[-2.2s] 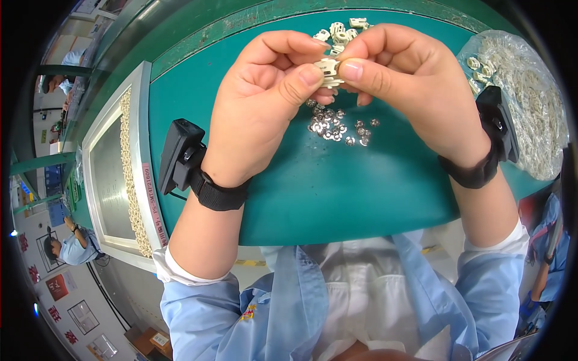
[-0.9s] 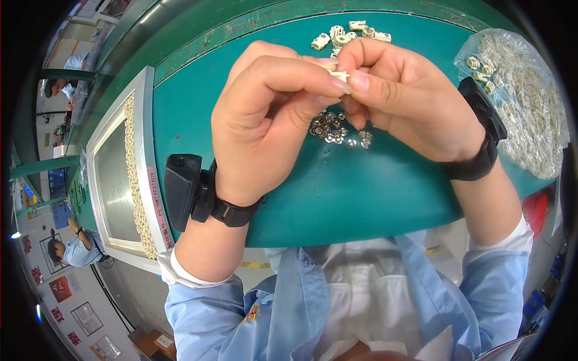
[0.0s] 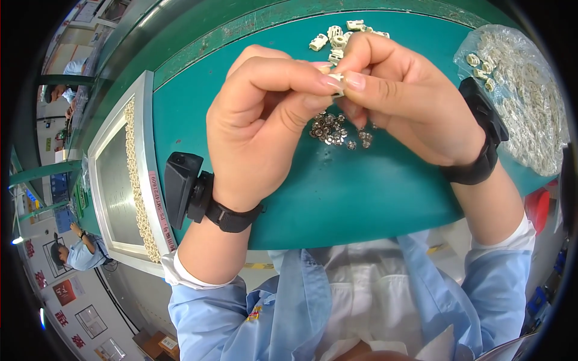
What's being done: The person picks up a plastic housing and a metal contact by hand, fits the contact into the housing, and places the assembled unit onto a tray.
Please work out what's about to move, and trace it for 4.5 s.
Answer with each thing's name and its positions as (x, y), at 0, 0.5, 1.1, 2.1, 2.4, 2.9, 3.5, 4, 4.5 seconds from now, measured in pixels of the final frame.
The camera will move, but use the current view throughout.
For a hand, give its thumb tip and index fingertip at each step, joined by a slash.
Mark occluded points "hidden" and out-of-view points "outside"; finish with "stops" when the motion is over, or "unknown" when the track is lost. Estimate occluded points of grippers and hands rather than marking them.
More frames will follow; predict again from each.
cream plastic housing: (336, 84) (330, 87) (326, 88) (326, 90) (321, 86) (322, 75) (275, 80) (279, 74) hidden
left hand: (326, 101)/(316, 88) (317, 88)/(316, 65) (311, 71)/(327, 66) (312, 79)/(310, 64) (309, 81)/(310, 65) (307, 78)/(320, 55) (277, 88)/(268, 72) (285, 89)/(268, 70) (316, 87)/(307, 72)
right hand: (352, 80)/(346, 79) (349, 83)/(353, 84) (338, 86)/(348, 84) (335, 92)/(335, 91) (333, 90)/(331, 87) (348, 71)/(351, 68) (356, 40)/(356, 41) (355, 57)/(361, 51) (354, 75)/(344, 51)

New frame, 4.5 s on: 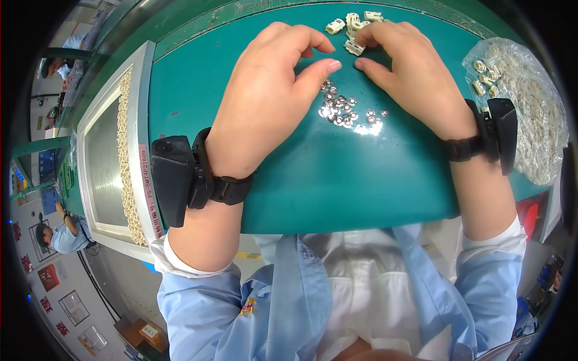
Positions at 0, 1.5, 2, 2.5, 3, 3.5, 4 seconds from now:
cream plastic housing: (355, 47) (326, 33) (339, 39) (349, 46) (350, 48) (351, 50) (340, 42)
left hand: (330, 66)/(323, 50) (353, 51)/(334, 22) (347, 56)/(337, 36) (365, 85)/(368, 59) (366, 87)/(369, 61) (366, 87)/(369, 63) (348, 59)/(343, 37)
right hand: (367, 62)/(360, 37) (361, 94)/(362, 84) (368, 100)/(372, 93) (365, 104)/(368, 97) (352, 98)/(349, 88) (350, 101)/(349, 89) (358, 90)/(357, 79)

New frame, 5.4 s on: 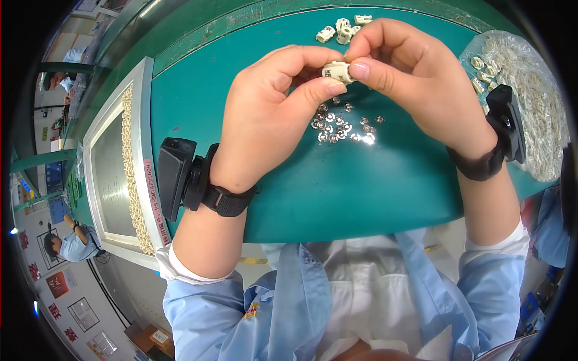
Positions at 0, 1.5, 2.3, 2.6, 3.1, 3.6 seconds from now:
cream plastic housing: (337, 72) (259, 45) hidden hidden hidden hidden
left hand: (339, 85)/(339, 63) (263, 50)/(258, 37) (278, 68)/(261, 50) (301, 78)/(278, 49) (300, 69)/(276, 53) (301, 69)/(282, 63)
right hand: (356, 69)/(353, 61) (349, 51)/(357, 57) (344, 66)/(357, 67) stops

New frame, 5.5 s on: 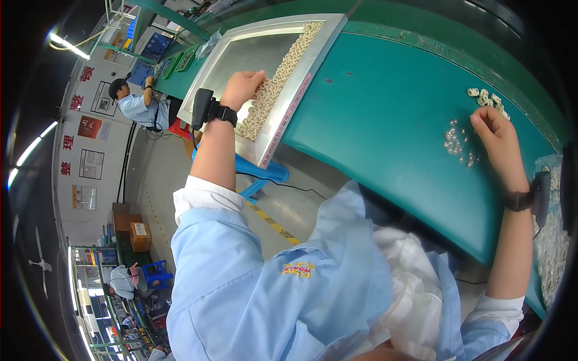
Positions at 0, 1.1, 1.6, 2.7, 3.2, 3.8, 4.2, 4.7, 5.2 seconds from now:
left hand: (264, 72)/(265, 81) (464, 92)/(457, 90) (473, 101)/(471, 99) (480, 97)/(485, 100) (476, 94)/(477, 96) (477, 93)/(480, 97) (475, 91)/(481, 94) (472, 92)/(477, 95) unknown

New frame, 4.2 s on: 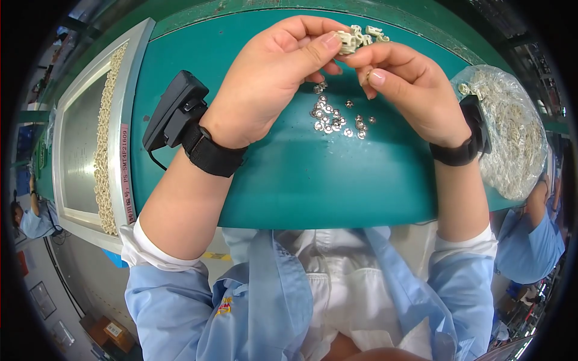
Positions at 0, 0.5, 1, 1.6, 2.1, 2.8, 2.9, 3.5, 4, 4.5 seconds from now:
cream plastic housing: (345, 42) (342, 42) (343, 44) (344, 46) (344, 45) (353, 61) (352, 61) (355, 63) (361, 66) (307, 44)
small round metal contact: (368, 76) hidden hidden hidden hidden (364, 63) (363, 63) hidden hidden hidden
right hand: (370, 77)/(357, 71) (351, 87)/(351, 84) (352, 93)/(349, 90) (346, 96)/(346, 91) (355, 88)/(349, 76) (370, 63)/(364, 58) (370, 64)/(364, 59) (371, 68)/(367, 64) (379, 63)/(373, 57) (401, 43)/(401, 42)

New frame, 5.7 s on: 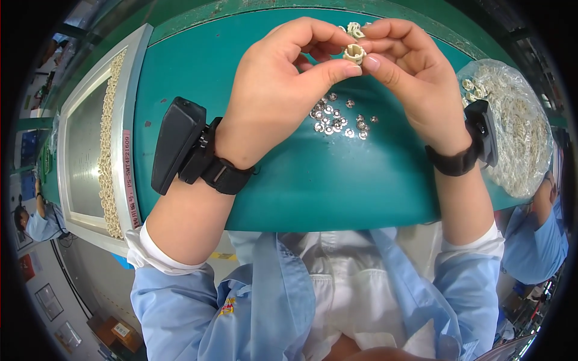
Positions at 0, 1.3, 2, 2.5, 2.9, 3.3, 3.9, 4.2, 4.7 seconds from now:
cream plastic housing: (354, 55) (344, 60) (344, 60) (356, 71) (355, 71) (355, 73) stops
left hand: (353, 67)/(345, 47) (350, 72)/(345, 53) (346, 69)/(346, 51) (353, 78)/(357, 62) (352, 81)/(356, 66) (349, 80)/(354, 63) (357, 86)/(357, 65) (353, 91)/(354, 71) (356, 87)/(353, 65)
right hand: (369, 60)/(365, 30) (363, 102)/(368, 99) (375, 81)/(366, 70) (377, 67)/(371, 56) (374, 70)/(372, 66) (371, 75)/(374, 74) (370, 78)/(372, 72) (376, 76)/(372, 74) (373, 81)/(368, 70)

